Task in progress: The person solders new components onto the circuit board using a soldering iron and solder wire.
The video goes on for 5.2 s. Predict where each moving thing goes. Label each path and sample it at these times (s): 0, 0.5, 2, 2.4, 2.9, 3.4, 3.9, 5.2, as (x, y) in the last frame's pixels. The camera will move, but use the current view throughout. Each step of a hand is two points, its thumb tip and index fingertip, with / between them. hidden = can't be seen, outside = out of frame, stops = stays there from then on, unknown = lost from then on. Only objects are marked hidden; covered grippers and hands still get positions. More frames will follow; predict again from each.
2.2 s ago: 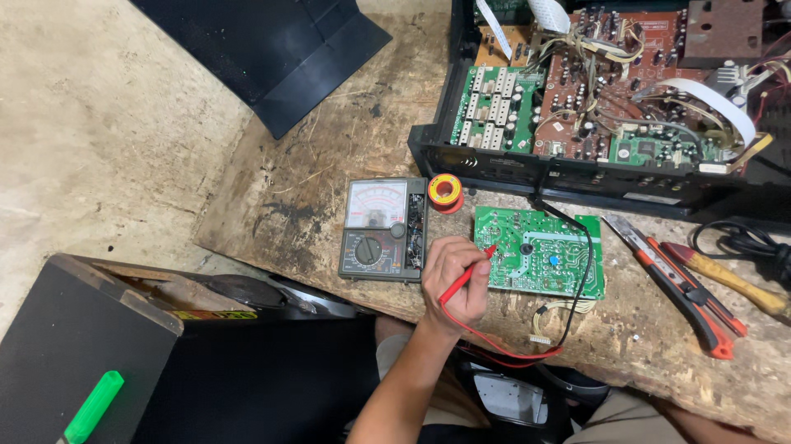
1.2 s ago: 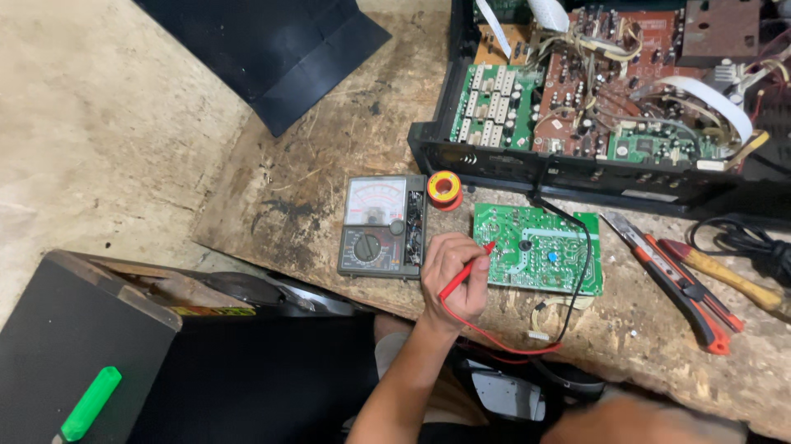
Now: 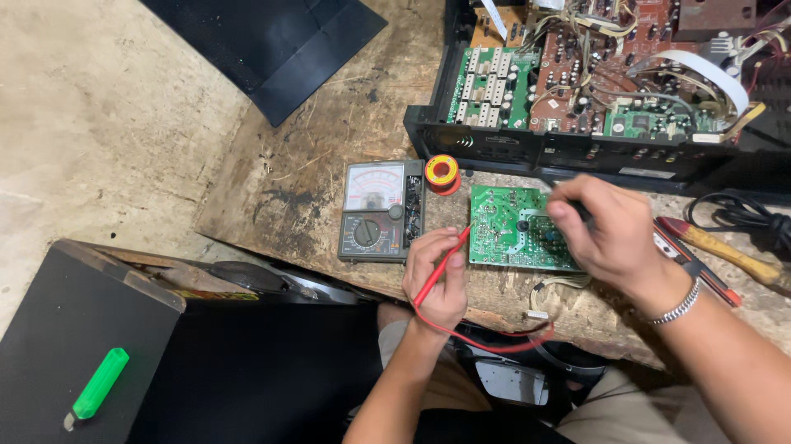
red multimeter probe: (441, 266) (443, 248) (451, 247) (449, 236) (447, 240) (448, 241) (456, 260) hidden
black multimeter probe: (571, 203) (531, 212) (522, 221) (524, 224) (524, 230) (525, 228) (546, 217) hidden
loose green circuit board: (531, 229) (531, 229) (531, 229) (531, 229) (531, 229) (531, 229) (531, 229) (540, 199)
orange and black utility knife: (674, 254) (674, 254) (674, 254) (674, 254) (674, 254) (674, 254) (674, 254) (683, 237)
left hand: (454, 256)/(454, 241) (459, 234)/(461, 221) (467, 231)/(471, 223) (461, 222)/(463, 208) (463, 221)/(467, 210) (469, 221)/(475, 214) (477, 239)/(479, 222) (498, 180)/(479, 156)
right hand: (554, 201)/(553, 197) (520, 213)/(511, 203) (513, 222)/(499, 215) (516, 224)/(503, 217) (518, 229)/(506, 224) (520, 226)/(510, 224) (541, 227)/(528, 210) (676, 255)/(678, 204)

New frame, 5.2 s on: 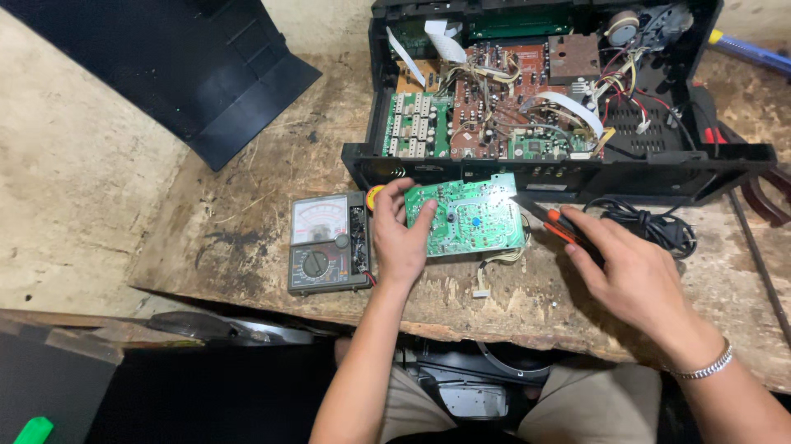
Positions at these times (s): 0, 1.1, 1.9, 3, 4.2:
orange and black utility knife: (575, 234) (608, 218) (604, 224) (565, 237) (563, 237)
left hand: (427, 202)/(408, 183) (510, 249)/(467, 188) (510, 247)/(464, 190) (481, 245)/(469, 208) (482, 248)/(475, 214)
right hand: (573, 249)/(568, 209) (586, 239)/(547, 204) (577, 244)/(550, 212) (510, 254)/(497, 238) (504, 252)/(492, 239)

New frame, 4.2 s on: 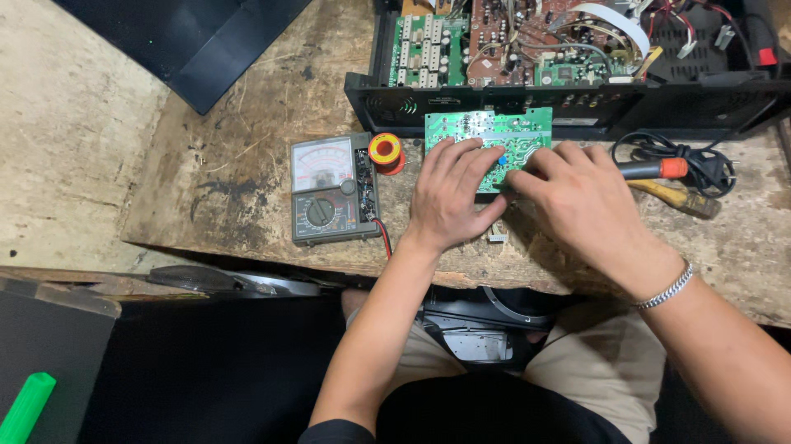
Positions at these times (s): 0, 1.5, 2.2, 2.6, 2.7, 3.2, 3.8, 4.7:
orange and black utility knife: (602, 173) (601, 128) (587, 100) (653, 172) (714, 192) outside outside outside
wooden brush with red tip: (667, 194) (667, 194) (667, 194) (667, 194) (667, 194) (667, 194) (691, 157) (503, 183)
left hand: (505, 190)/(501, 151) (500, 193)/(498, 152) (506, 192)/(497, 149) (517, 190)/(499, 149) (518, 191)/(499, 150) (521, 192)/(501, 144) (495, 197)/(419, 131) (464, 197)/(428, 131)
right hand: (529, 194)/(517, 180) (522, 179)/(519, 173) (519, 172)/(515, 170) (630, 161)/(621, 141) (739, 148)/(750, 126) outside (609, 177)/(624, 169) (474, 197)/(470, 181)

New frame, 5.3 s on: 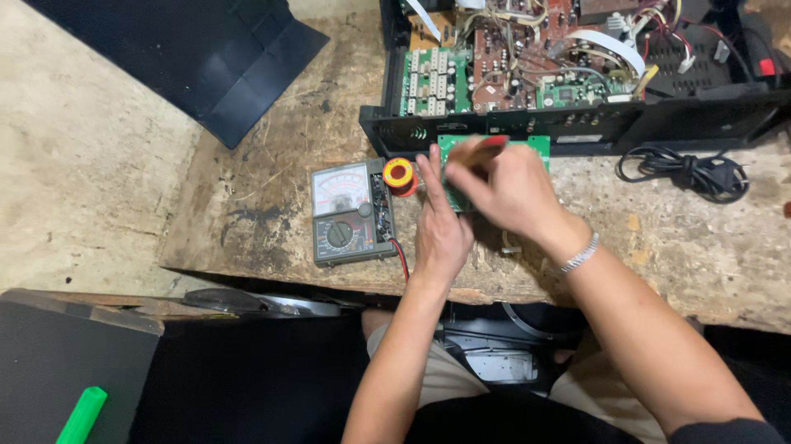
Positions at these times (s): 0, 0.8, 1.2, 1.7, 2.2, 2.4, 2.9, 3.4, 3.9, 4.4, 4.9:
red multimeter probe: hidden hidden hidden hidden (480, 376) (329, 257) (339, 250) (518, 350) (351, 306) (494, 347) (506, 355)
black multimeter probe: hidden hidden hidden (569, 339) (499, 406) (579, 237) (598, 186) hidden hidden hidden hidden
wooden brush with red tip: (473, 157) (613, 201) (622, 227) stops
left hand: (460, 210)/(420, 160) (471, 219)/(418, 179) (448, 313)/(466, 323) (340, 317)/(352, 306) (513, 286)/(533, 248) (323, 239)/(374, 200) (354, 246)/(341, 274) (529, 361)/(497, 358) (375, 314)/(394, 331) (503, 357)/(484, 362) (510, 364)/(486, 368)
right hand: (452, 165)/(453, 155) (643, 234)/(650, 208) (474, 376)/(476, 325) (559, 358)/(569, 353) (491, 370)/(461, 345) (559, 229)/(547, 173) (584, 192)/(568, 174) (626, 264)/(560, 263) (633, 256)/(599, 263) (582, 311)/(554, 277) (650, 274)/(617, 302)

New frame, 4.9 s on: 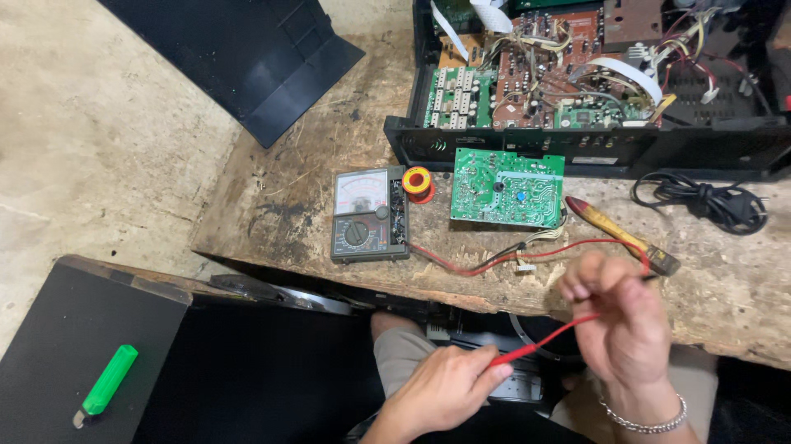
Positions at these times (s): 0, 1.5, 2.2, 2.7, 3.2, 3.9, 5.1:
red multimeter probe: (503, 359) (506, 391) (262, 431) (418, 326) (438, 338) (422, 218) (449, 221)
black multimeter probe: hidden (510, 363) (523, 332) (532, 309) (530, 305) (533, 164) (503, 195)
left hand: (506, 367)/(483, 371) (513, 404)/(504, 394) (269, 418)/(289, 378) (435, 320)/(453, 304) (473, 334)/(474, 322) (443, 205)/(440, 193) (458, 208)/(459, 196)
right hand: (638, 285)/(609, 312) (535, 376)/(482, 345) unknown

